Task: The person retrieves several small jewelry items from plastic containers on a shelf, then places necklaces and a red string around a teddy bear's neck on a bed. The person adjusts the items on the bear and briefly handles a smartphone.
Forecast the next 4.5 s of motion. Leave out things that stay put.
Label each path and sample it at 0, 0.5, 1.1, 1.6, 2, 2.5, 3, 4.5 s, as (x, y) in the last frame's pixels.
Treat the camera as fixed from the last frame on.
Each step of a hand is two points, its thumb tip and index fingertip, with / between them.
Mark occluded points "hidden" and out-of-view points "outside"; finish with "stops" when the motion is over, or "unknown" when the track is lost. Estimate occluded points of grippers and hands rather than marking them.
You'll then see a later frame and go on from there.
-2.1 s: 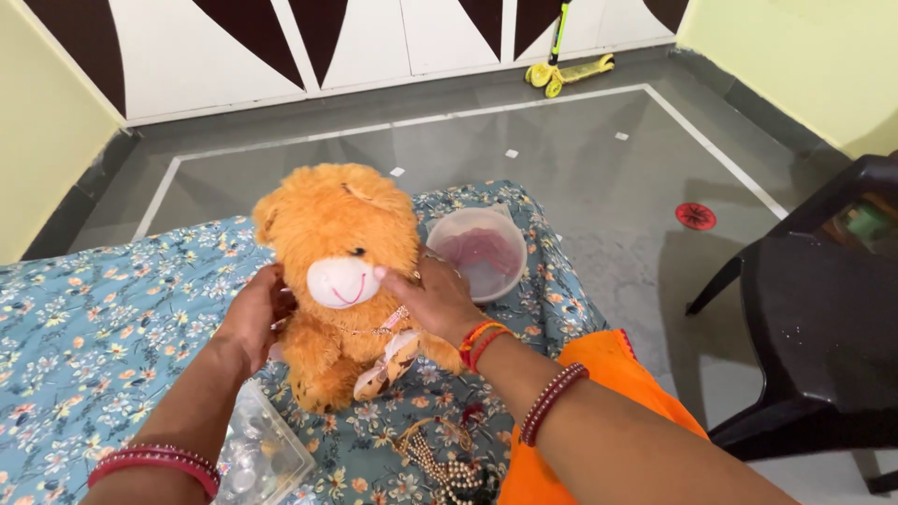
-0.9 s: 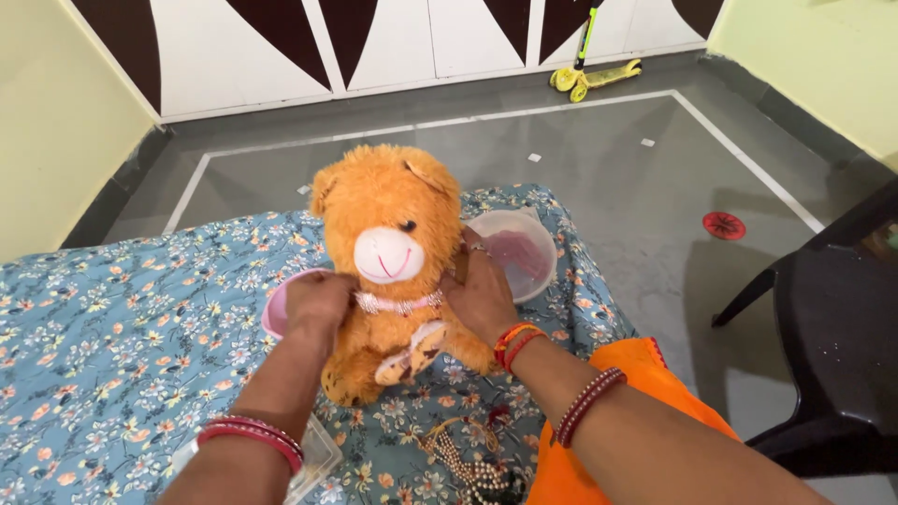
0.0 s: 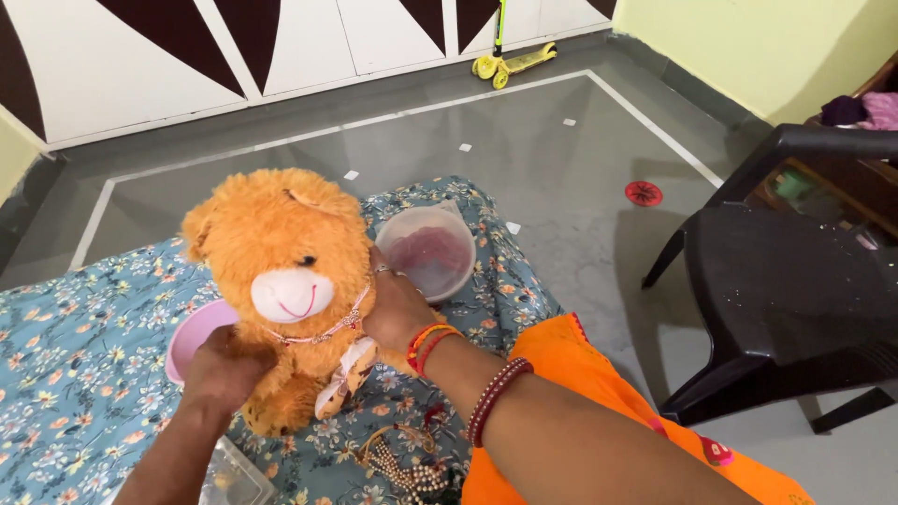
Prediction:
black and gold beaded necklace with pendant: hidden hidden hidden hidden hidden hidden (209, 364) (252, 420)
gold bangle: hidden hidden hidden hidden hidden hidden (170, 359) (166, 423)
left hand: (277, 352)/(241, 331) (230, 324)/(234, 340) (246, 389)/(232, 380) (237, 357)/(228, 338) (246, 390)/(235, 347) (226, 347)/(207, 342) (154, 346)/(158, 340) (237, 345)/(252, 343)
right hand: (371, 320)/(378, 243) (364, 313)/(377, 241) (334, 301)/(371, 224) (328, 302)/(356, 206) (326, 302)/(350, 206) (326, 306)/(351, 211) (330, 305)/(352, 213) (276, 430)/(252, 394)

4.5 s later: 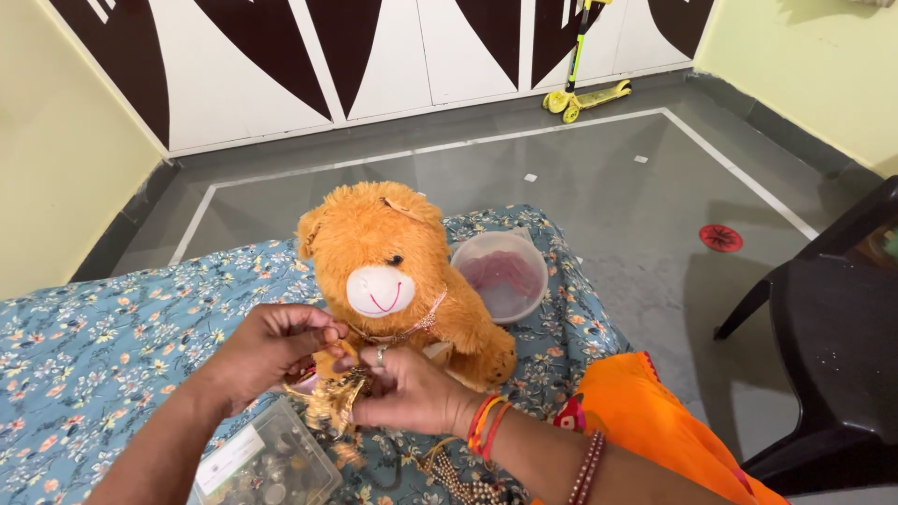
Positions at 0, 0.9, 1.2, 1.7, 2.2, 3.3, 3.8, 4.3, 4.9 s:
black and gold beaded necklace with pendant: (334, 404) (372, 424) (353, 431) (374, 449) (414, 504) (361, 410) (344, 293) (297, 313) (305, 263)
gold bangle: (312, 379) (323, 407) (305, 464) (322, 495) outside stops
left hand: (327, 334)/(339, 335) (334, 372)/(354, 362) (336, 405)/(346, 397) (341, 412)/(354, 411) (390, 497)/(400, 463) (320, 325)/(312, 361) (227, 295)/(206, 317) (169, 134)/(149, 160) (226, 148)/(295, 137)
right hand: (356, 416)/(337, 381) (381, 408)/(356, 390) (378, 418)/(352, 377) (387, 426)/(369, 374) (392, 436)/(386, 411) (329, 348)/(326, 358) (421, 278)/(414, 304) (381, 360)/(373, 377) (306, 248)/(309, 137)

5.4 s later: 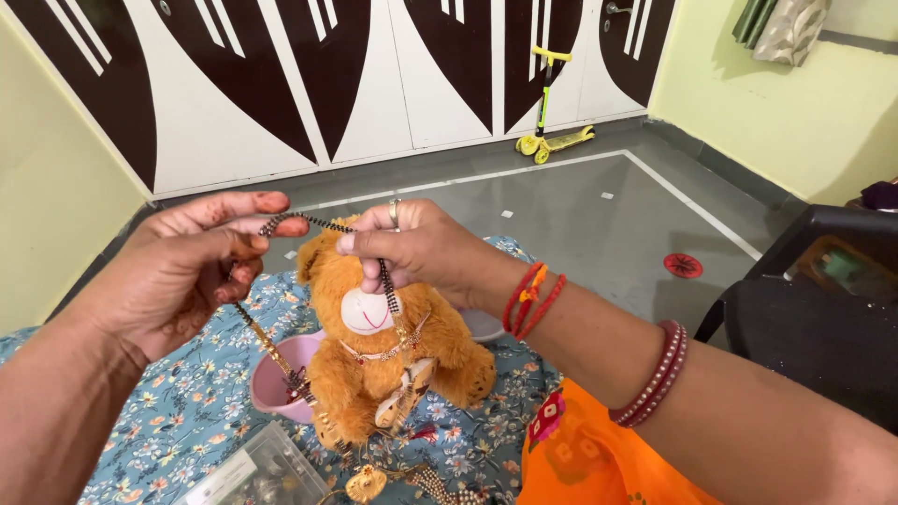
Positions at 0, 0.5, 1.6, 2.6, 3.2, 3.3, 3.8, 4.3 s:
orange teddy bear: (379, 323) (379, 323) (379, 323) (379, 323) (384, 332) (383, 335) (387, 382) (389, 345)
black and gold beaded necklace with pendant: (330, 309) (339, 311) (378, 329) (397, 369) (397, 394) (397, 400) (361, 311) (395, 427)
left hand: (253, 240)/(276, 205) (305, 277)/(312, 270) (347, 230)/(347, 246) (339, 246)/(340, 253) (339, 286)/(352, 284) (339, 294)/(349, 288) (339, 299)/(343, 289) (340, 283)/(346, 277)
right hand: (345, 244)/(359, 258) (352, 235)/(361, 249) (398, 235)/(399, 243) (400, 237)/(403, 246) (413, 254)/(403, 265) (412, 265)/(401, 270) (450, 352)/(422, 280) (407, 342)/(414, 291)

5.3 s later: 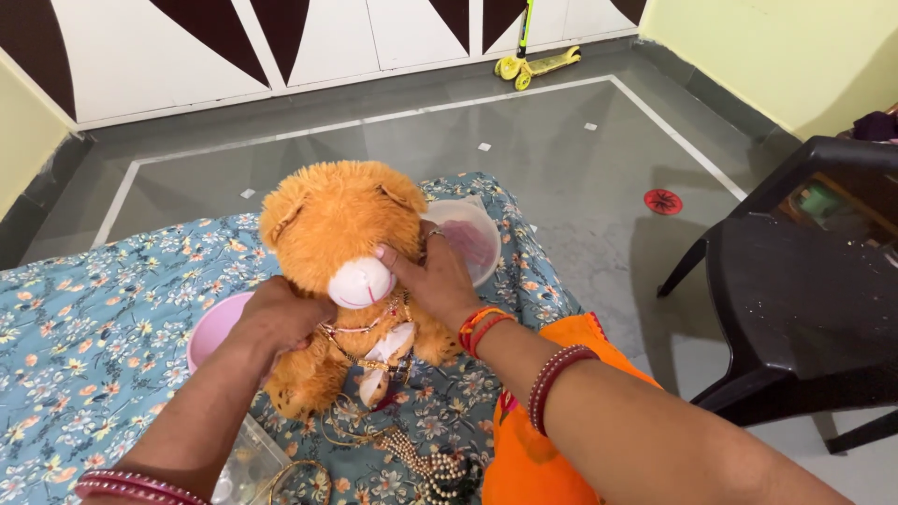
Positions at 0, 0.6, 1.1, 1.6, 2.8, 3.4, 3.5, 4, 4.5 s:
orange teddy bear: (354, 281) (341, 273) (338, 272) (337, 267) (321, 271) (327, 265) (327, 265) (326, 270) (327, 282)
black and gold beaded necklace with pendant: (368, 358) (363, 346) (363, 342) (364, 336) (353, 349) (362, 347) (367, 345) (356, 356) (359, 360)
left hand: (334, 309)/(320, 305) (330, 282)/(297, 289) (326, 285)/(316, 304) (324, 283)/(320, 306) (316, 287)/(290, 284) (321, 278)/(290, 281) (324, 282)/(294, 285) (315, 301)/(282, 286) (307, 326)/(256, 295)
right hand: (378, 250)/(408, 228) (385, 313)/(402, 296) (392, 330)/(405, 327) (367, 343)/(390, 335) (361, 334)/(356, 340) (369, 360)/(362, 369) (377, 361)/(376, 358) (385, 310)/(380, 303) (379, 309)/(378, 295)

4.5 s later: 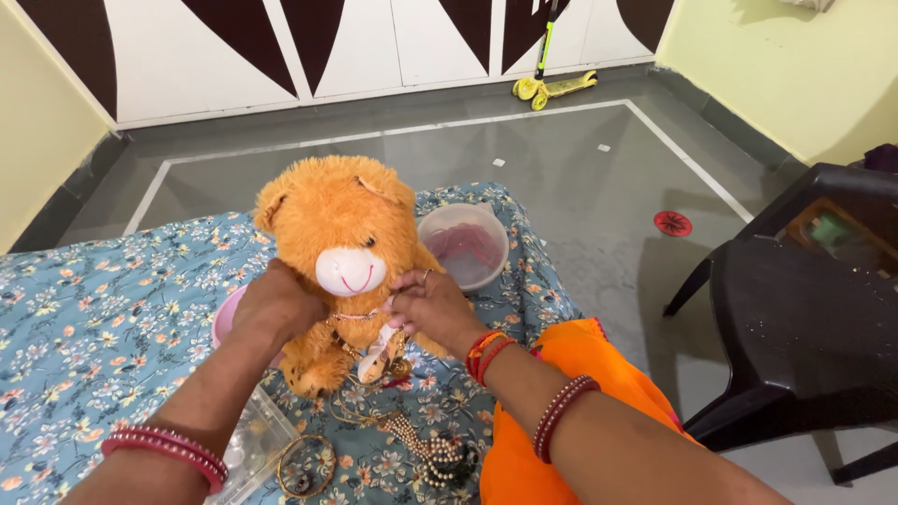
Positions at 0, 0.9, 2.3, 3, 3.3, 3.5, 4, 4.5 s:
orange teddy bear: (348, 272) (347, 273) (351, 267) (372, 275) (365, 270) (367, 269) (374, 271) (373, 274)
round translucent plastic container: (462, 248) (462, 248) (462, 248) (462, 248) (462, 248) (462, 248) (463, 246) (473, 183)
round translucent plastic lid: (462, 243) (462, 243) (462, 243) (462, 243) (462, 243) (462, 243) (463, 241) (474, 174)
left hand: (328, 311)/(283, 280) (294, 270)/(275, 252) (310, 203)/(302, 191) (391, 202)/(394, 180) (400, 187)/(405, 168) (403, 181)/(406, 166) (400, 175)/(394, 170) (391, 173)/(385, 167)
right hand: (394, 300)/(393, 288) (404, 283)/(392, 270) (403, 301)/(383, 253) (499, 252)/(497, 245) (499, 258)/(516, 245) (491, 264)/(503, 262) (485, 263)/(488, 276) (503, 202)/(497, 209)

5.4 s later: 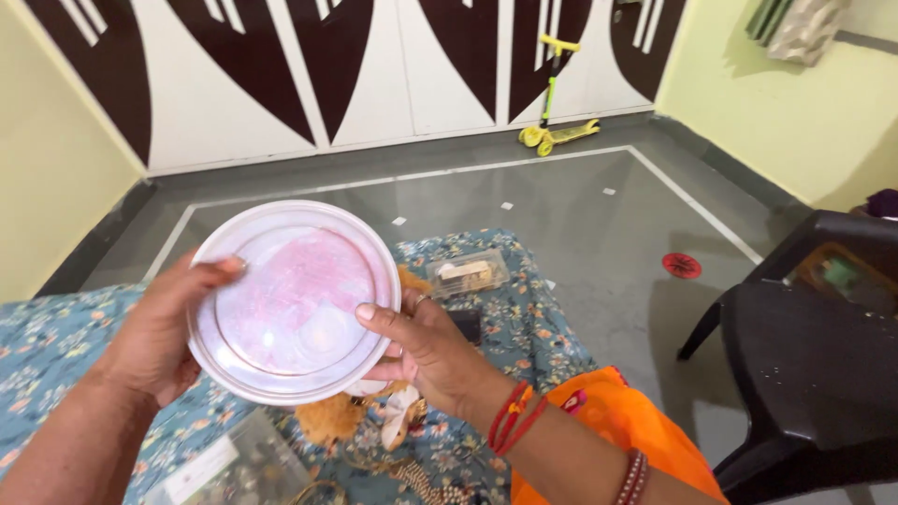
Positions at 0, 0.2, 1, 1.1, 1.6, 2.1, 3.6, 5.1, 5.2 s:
orange teddy bear: (358, 368) (373, 341) (361, 336) (381, 351) stops
round translucent plastic container: (295, 304) (256, 355) (407, 479) (408, 481) (407, 493) (409, 495) outside outside outside
round translucent plastic lid: (295, 300) (253, 353) (406, 476) (407, 478) (406, 490) (412, 492) (393, 498) outside outside
left hand: (221, 259)/(251, 249) (178, 328)/(207, 309) (364, 453)/(366, 456) (366, 461)/(357, 469) (365, 474)/(350, 460) (365, 470)/(347, 450) (336, 452)/(341, 454) (400, 499)/(405, 448) (402, 490)/(412, 443)
right hand: (369, 309)/(364, 293) (378, 290)/(355, 293) (385, 357)/(369, 344) (391, 372)/(375, 363) (418, 461)/(411, 419) (429, 493)/(417, 424) (422, 484)/(418, 422) outside/(454, 487) outside/(454, 487)

